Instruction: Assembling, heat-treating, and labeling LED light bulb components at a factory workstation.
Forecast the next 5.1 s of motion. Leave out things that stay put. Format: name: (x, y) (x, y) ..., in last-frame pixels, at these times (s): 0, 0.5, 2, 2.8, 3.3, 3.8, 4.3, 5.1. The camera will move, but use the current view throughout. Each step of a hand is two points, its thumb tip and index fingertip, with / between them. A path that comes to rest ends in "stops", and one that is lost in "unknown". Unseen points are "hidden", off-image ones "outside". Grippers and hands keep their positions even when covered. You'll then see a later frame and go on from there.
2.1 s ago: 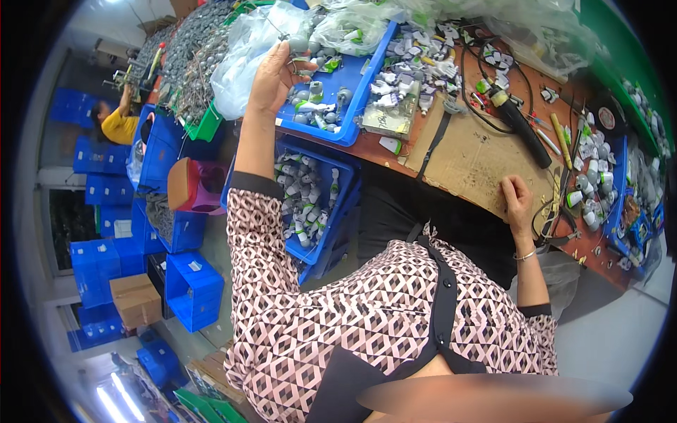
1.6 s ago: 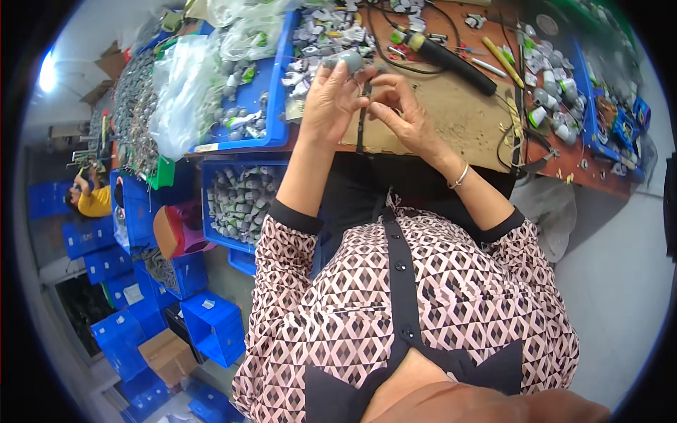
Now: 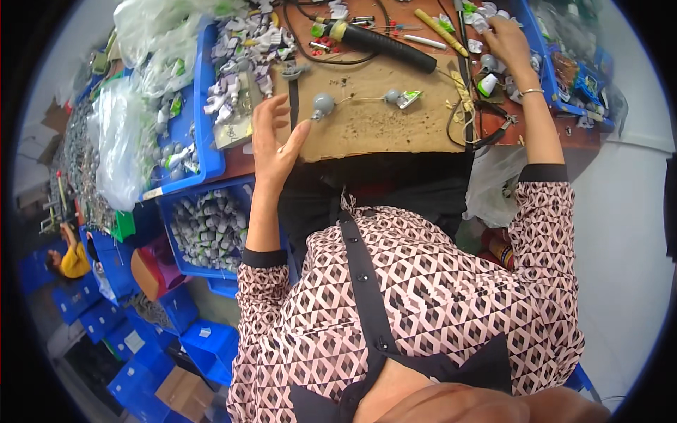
wired assembly of gray plastic bulbs with green-white piece: (323, 104) (323, 104) (323, 104) (323, 104) (328, 83) (342, 118) (365, 186) (360, 197)
small white plastic housing shell: (479, 22) (341, 116) (350, 131) stops
left hand: (305, 124)/(285, 99) (324, 134)/(312, 113) (350, 139)/(344, 115) (355, 138)/(347, 111) (334, 98)/(334, 78) (352, 89)/(350, 90) (369, 154)/(375, 156) (372, 170)/(375, 170)
right hand: (486, 27)/(490, 20) (355, 119)/(360, 115) (373, 125)/(373, 118) (375, 126)/(361, 117) (357, 86)/(358, 84) (370, 79)/(367, 86) (388, 153)/(392, 162) (381, 161)/(386, 165)

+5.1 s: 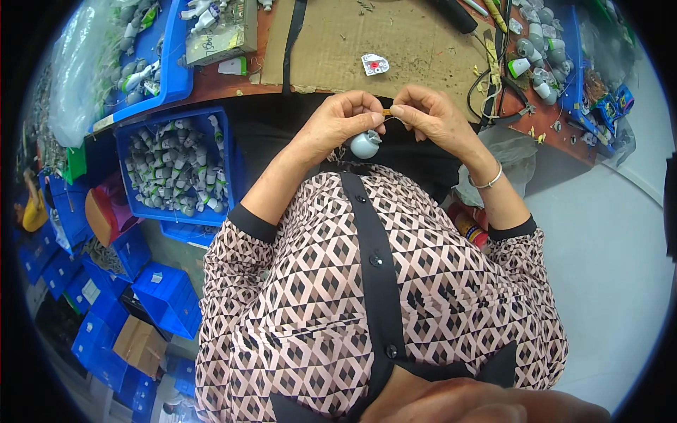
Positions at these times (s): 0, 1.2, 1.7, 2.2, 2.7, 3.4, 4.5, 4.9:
wired assembly of gray plastic bulbs with green-white piece: (365, 144) (367, 98) (370, 97) (357, 107) (353, 106) (354, 105) (359, 93) (343, 99)
small white plastic housing shell: (374, 65) (371, 63) (368, 62) (362, 66) (361, 66) (360, 65) (357, 55) (349, 62)
left hand: (382, 116)/(383, 117) (366, 72)/(361, 74) (366, 73)/(360, 74) (361, 72)/(365, 67) (360, 71)/(363, 68) (358, 73)/(362, 65) (363, 62)/(367, 53) (349, 64)/(355, 56)
right hand: (395, 108)/(397, 114) (376, 62)/(389, 61) (373, 61)/(382, 54) (379, 70)/(377, 66) (377, 74)/(378, 62) (368, 71)/(371, 73) (372, 58)/(368, 62) (394, 103)/(383, 88)

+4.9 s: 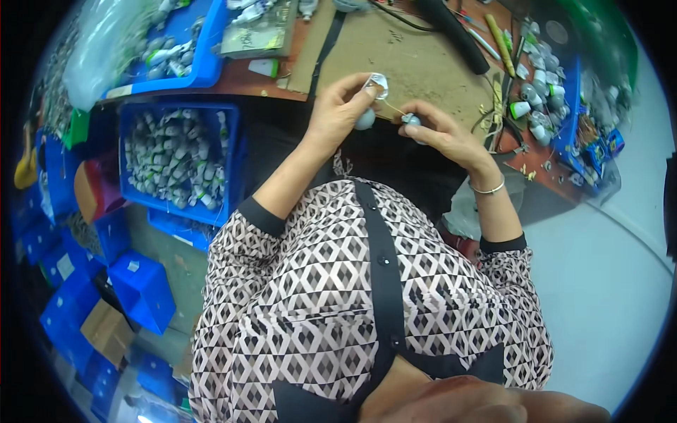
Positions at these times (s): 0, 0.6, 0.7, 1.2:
right hand: (409, 130)/(400, 114) (401, 116)/(401, 98) (402, 112)/(402, 92) (406, 106)/(408, 87)

